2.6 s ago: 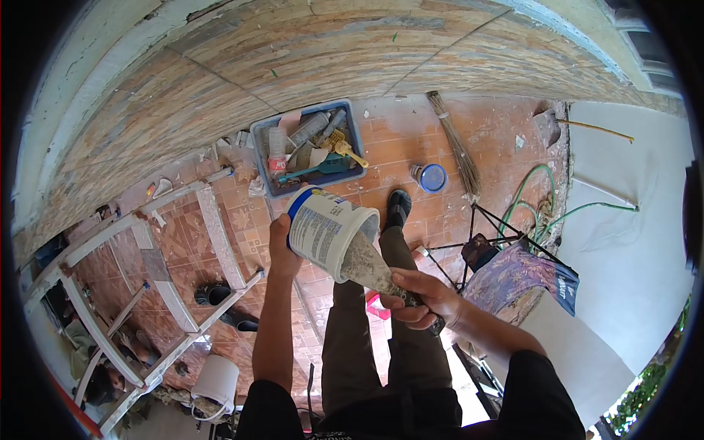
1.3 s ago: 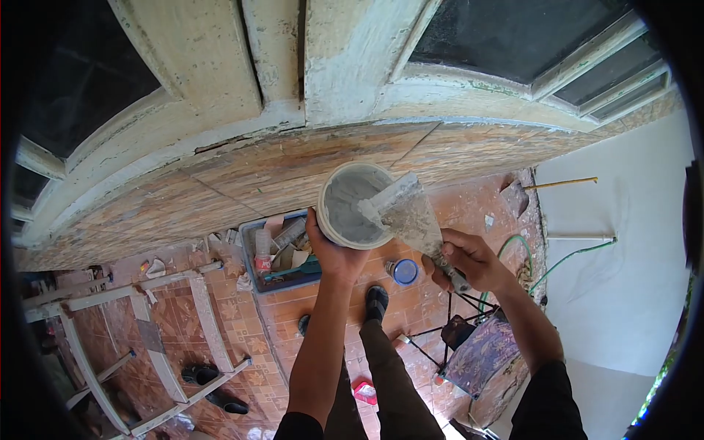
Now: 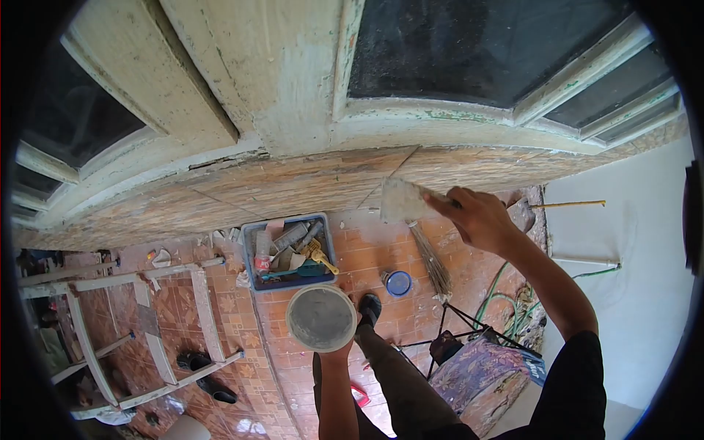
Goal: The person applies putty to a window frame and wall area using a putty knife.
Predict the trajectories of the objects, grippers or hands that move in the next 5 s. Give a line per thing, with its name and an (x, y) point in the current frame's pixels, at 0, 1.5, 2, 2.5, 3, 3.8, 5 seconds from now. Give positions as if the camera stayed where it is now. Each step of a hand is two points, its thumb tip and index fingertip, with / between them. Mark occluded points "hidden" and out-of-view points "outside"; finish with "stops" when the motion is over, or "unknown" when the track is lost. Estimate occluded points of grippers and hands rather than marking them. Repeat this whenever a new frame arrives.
white putty tub with blue label: (321, 318) (245, 333) (242, 329) (235, 327) (244, 331) (227, 335) (236, 333)
putty knife with dark handle: (424, 203) (372, 188) (371, 187) (373, 188) (338, 250) (316, 231) (340, 236)
left hand: (300, 313)/(324, 288) (236, 316)/(265, 311) (231, 312)/(261, 306) (222, 311)/(255, 305) (227, 312)/(260, 307) (211, 321)/(243, 313) (224, 316)/(257, 309)
right hand: (455, 218)/(426, 194) (367, 228)/(378, 190) (371, 230)/(376, 189) (369, 217)/(376, 188) (327, 280)/(343, 239) (305, 216)/(306, 226) (331, 241)/(362, 230)

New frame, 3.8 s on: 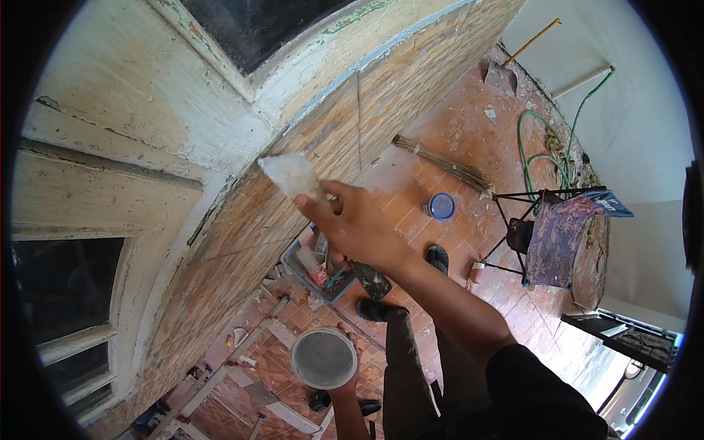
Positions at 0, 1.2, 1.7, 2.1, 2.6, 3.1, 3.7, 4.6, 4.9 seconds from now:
white putty tub with blue label: (324, 357) (329, 349) (318, 361) (289, 422) outside outside outside outside outside
putty knife with dark handle: (319, 209) (349, 199) (338, 131) (325, 253) (332, 136) (303, 207) (320, 164) (291, 188) (316, 184)
left hand: (303, 355)/(325, 328) (310, 343)/(333, 317) (301, 361)/(319, 331) (272, 425)/(294, 381) outside/(290, 410) outside/(233, 422) outside/(240, 430) outside/(254, 417) outside/(257, 418)
right hand: (296, 202)/(310, 212) (343, 209)/(364, 180) (323, 143)/(354, 122) (309, 251)/(331, 221) (331, 115)/(339, 132) (294, 192)/(311, 196) (315, 139)/(326, 160) (280, 173)/(296, 186) (300, 184)/(315, 185)

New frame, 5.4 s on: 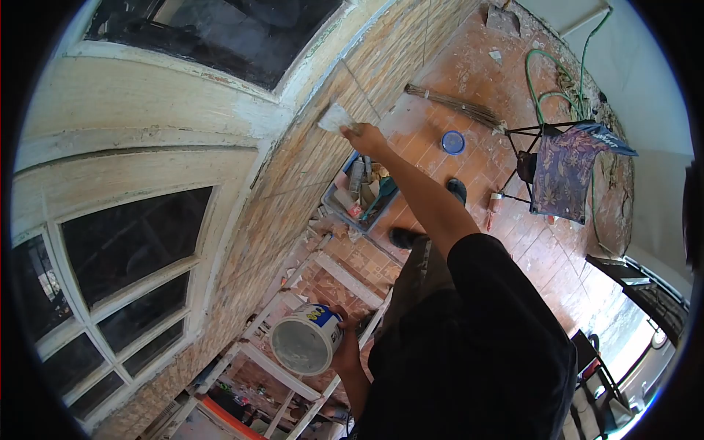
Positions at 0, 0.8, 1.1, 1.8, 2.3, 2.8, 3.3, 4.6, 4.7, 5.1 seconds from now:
white putty tub with blue label: (306, 340) (310, 328) (303, 333) (296, 324) (290, 339) (285, 348) (294, 332) (308, 344) (306, 343) (307, 349)
putty knife with dark handle: (348, 129) (358, 131) (330, 89) (312, 140) (310, 149) (307, 115) (315, 162) (351, 84) (349, 84) (338, 102)
left hand: (302, 339)/(312, 307) (305, 331)/(318, 295) (297, 333)/(311, 298) (291, 323)/(309, 288) (284, 341)/(297, 305) (280, 348)/(289, 315) (290, 331)/(301, 299) (303, 344)/(318, 308) (302, 344)/(314, 309) (303, 350)/(314, 313)
right hand: (336, 129)/(354, 137) (350, 117)/(349, 135) (330, 74)/(322, 93) (310, 125)/(309, 145) (305, 135)/(307, 156) (309, 100)/(306, 117) (305, 155)/(313, 170) (339, 87)/(350, 76) (339, 87)/(351, 76) (334, 105)/(340, 100)

